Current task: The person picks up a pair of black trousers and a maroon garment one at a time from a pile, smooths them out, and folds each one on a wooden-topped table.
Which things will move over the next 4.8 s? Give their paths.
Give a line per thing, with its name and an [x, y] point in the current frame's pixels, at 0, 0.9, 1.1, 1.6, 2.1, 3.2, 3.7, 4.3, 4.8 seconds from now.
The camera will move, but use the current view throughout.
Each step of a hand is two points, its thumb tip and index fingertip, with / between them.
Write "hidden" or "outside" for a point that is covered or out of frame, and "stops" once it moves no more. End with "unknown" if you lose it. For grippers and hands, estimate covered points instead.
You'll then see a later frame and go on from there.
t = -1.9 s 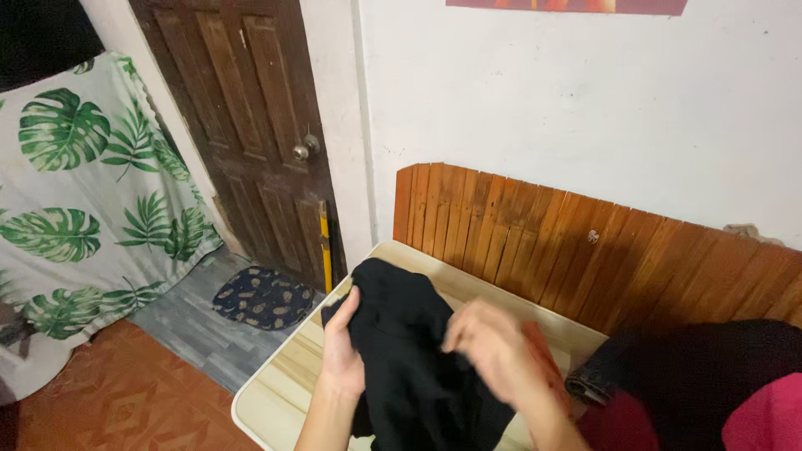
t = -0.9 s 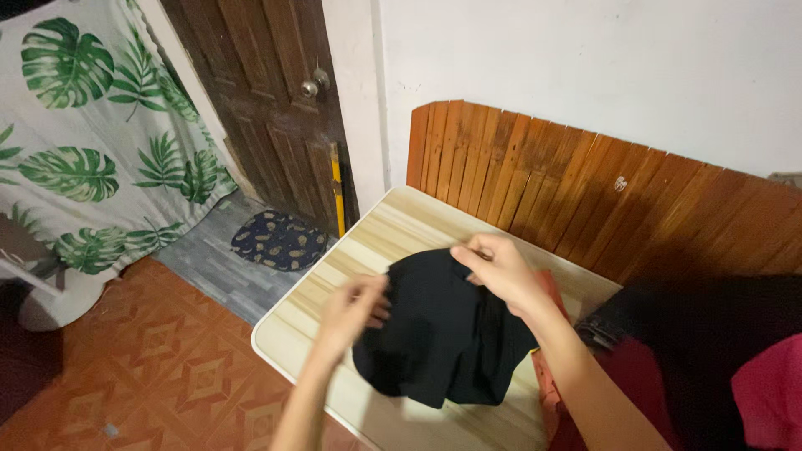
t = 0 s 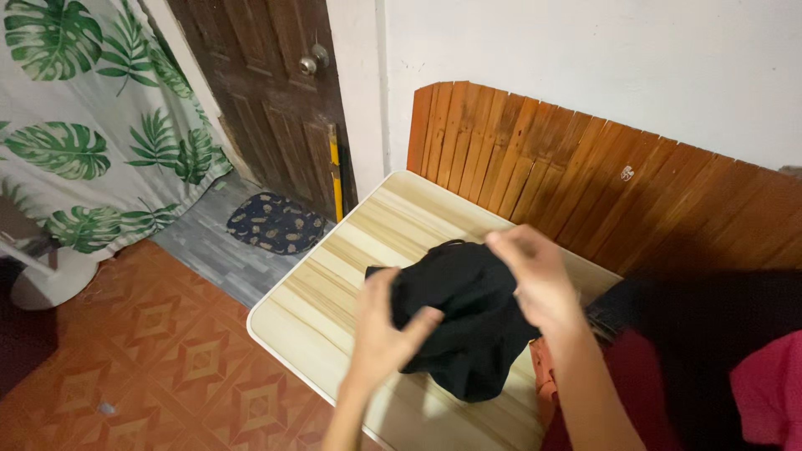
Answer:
black trousers: [461, 316] [438, 327] [438, 330] [431, 321] [450, 302] [422, 327] [434, 330] [436, 328] [429, 322]
left hand: [422, 312]/[394, 275] [376, 291]/[396, 293] [372, 289]/[395, 292] [355, 244]/[366, 247] [371, 261]/[372, 261] [329, 270]/[356, 267] [356, 274]/[381, 271] [385, 289]/[395, 289] [362, 273]/[377, 269]
right hand: [496, 237]/[496, 244] [448, 331]/[439, 287] [439, 327]/[437, 315] [444, 262]/[470, 265] [481, 197]/[485, 224] [485, 278]/[486, 267] [400, 308]/[397, 295] [426, 314]/[422, 301] [405, 281]/[407, 275]

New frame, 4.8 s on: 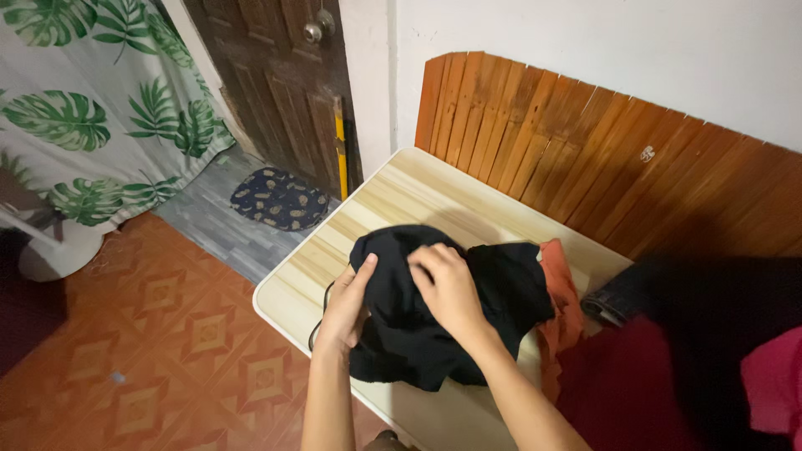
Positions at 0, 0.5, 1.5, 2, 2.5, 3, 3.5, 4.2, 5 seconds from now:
black trousers: [436, 311] [451, 295] [463, 310] [453, 316] [441, 322] [441, 295] [443, 310] [439, 313] [443, 321]
left hand: [369, 259]/[384, 255] [347, 250]/[354, 250] [425, 272]/[433, 255] [403, 259]/[412, 259] [401, 277]/[420, 256] [349, 250]/[352, 248] [434, 241]/[419, 224] [393, 231]/[405, 223] [410, 246]/[421, 237]
right hand: [413, 268]/[414, 262] [613, 189]/[599, 185] [510, 218]/[519, 205] [473, 299]/[451, 255] [443, 270]/[438, 262] [559, 200]/[552, 199] [480, 229]/[470, 224] [459, 261]/[445, 261] [430, 286]/[433, 275]

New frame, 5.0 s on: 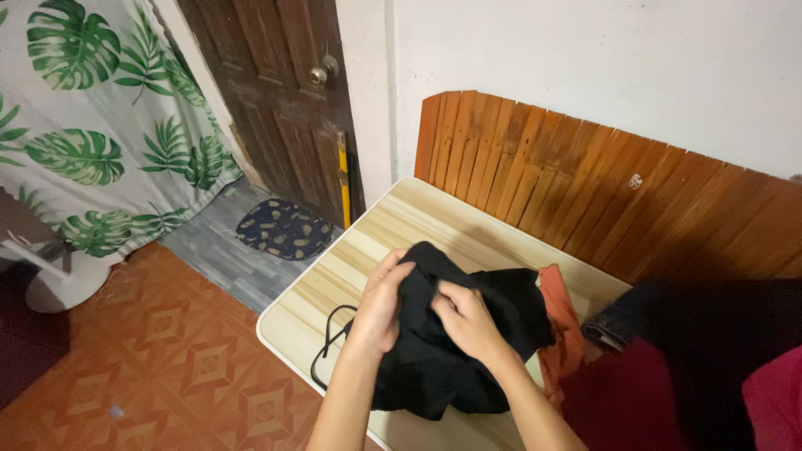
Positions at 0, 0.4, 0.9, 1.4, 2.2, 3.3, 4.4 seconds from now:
black trousers: [445, 338] [448, 333] [457, 334] [447, 321] [443, 330] [455, 334] [445, 338]
left hand: [409, 266]/[420, 257] [418, 275]/[420, 269] [440, 306]/[430, 307] [373, 285]/[367, 265] [411, 251]/[417, 279] [416, 324]/[418, 314] [381, 382]/[372, 402]
right hand: [431, 305]/[434, 294] [455, 280]/[432, 285] [483, 265]/[468, 263] [551, 261]/[542, 246] [442, 329]/[426, 306] [567, 287]/[569, 280] [478, 377]/[483, 354]

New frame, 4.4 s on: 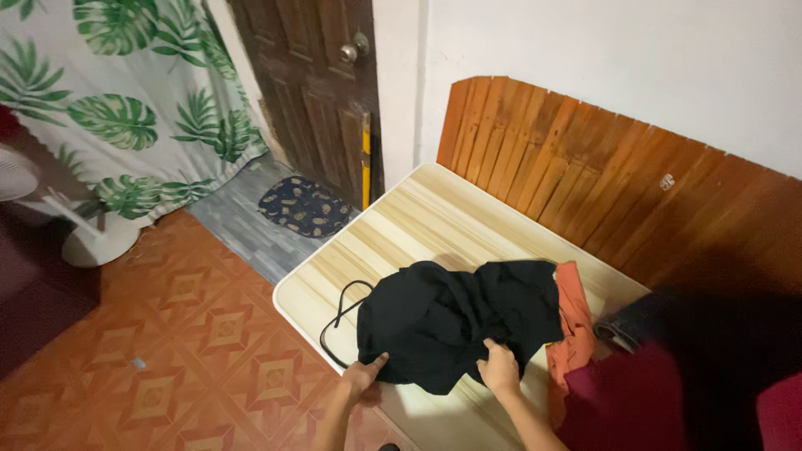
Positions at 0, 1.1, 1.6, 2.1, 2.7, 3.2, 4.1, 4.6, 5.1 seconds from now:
black trousers: [451, 321] [321, 276] [258, 278] [210, 319] [132, 351] [195, 417] [218, 405] [182, 358] [192, 368]
yellow and white packet: hidden outside [326, 413] [266, 372] outside outside outside stops
left hand: [386, 358]/[375, 377] [259, 310]/[267, 285] [190, 341]/[192, 297] [134, 379]/[139, 349] [34, 418]/[39, 380] [109, 311]/[129, 287] [168, 288]/[160, 279] [42, 303]/[31, 297] outside
right hand: [481, 361]/[487, 339] [362, 298]/[356, 282] [318, 299]/[309, 281] [268, 330]/[258, 319] [221, 343]/[204, 332] [244, 337]/[229, 316] [216, 356]/[198, 350] [298, 270]/[279, 249] [272, 273]/[289, 245]

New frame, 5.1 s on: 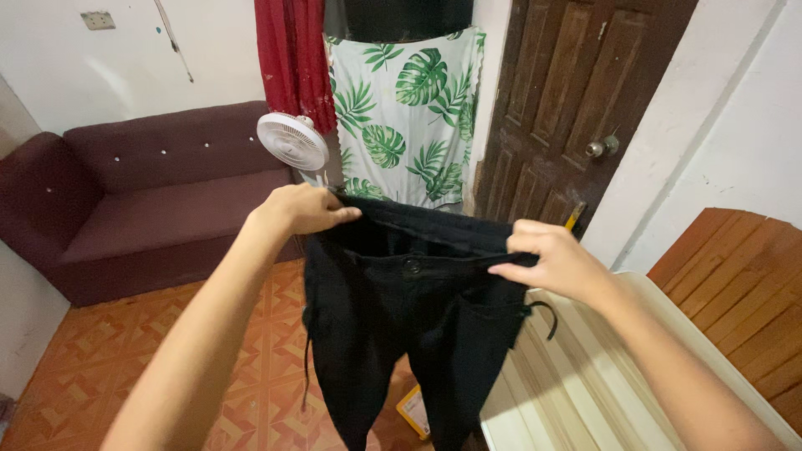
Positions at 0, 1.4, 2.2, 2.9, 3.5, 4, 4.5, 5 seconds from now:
black trousers: [411, 307] [422, 307] [376, 317] [451, 366] [489, 358] [404, 322] [383, 313] [552, 324]
left hand: [348, 214]/[332, 217] [376, 198]/[371, 177] [377, 223]/[366, 212] [404, 316]/[421, 289] [408, 266]/[405, 258] [327, 202]/[323, 195] [333, 154]/[329, 136] [533, 176]/[538, 163]
right hand: [499, 272]/[518, 260] [587, 254]/[592, 261] [417, 227]/[393, 249] [460, 282]/[438, 280] [555, 286]/[534, 279] [451, 317]/[440, 303] [444, 319]/[421, 298] [670, 318]/[650, 308]

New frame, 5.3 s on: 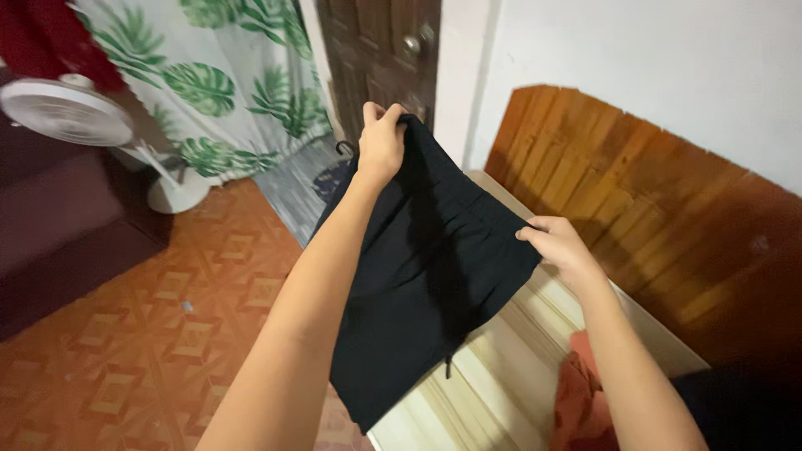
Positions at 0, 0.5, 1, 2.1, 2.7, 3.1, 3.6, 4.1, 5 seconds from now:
black trousers: [420, 266] [465, 276] [479, 287] [440, 295] [430, 307] [435, 308] [431, 312] [429, 306] [446, 294]
left hand: [401, 125]/[404, 116] [469, 157]/[471, 147] [495, 175]/[497, 169] [343, 342]/[344, 332] [370, 433]/[367, 428] [385, 449]/[374, 435] [378, 443]/[377, 436] [373, 418]/[376, 414] [371, 400]/[371, 385]
right hand: [522, 233]/[517, 231] [576, 237]/[580, 234] [588, 251]/[596, 247] [473, 349]/[479, 342] [431, 399]/[420, 389] [428, 404]/[423, 396] [433, 412]/[422, 392] [428, 384]/[429, 377] [541, 285]/[544, 285]

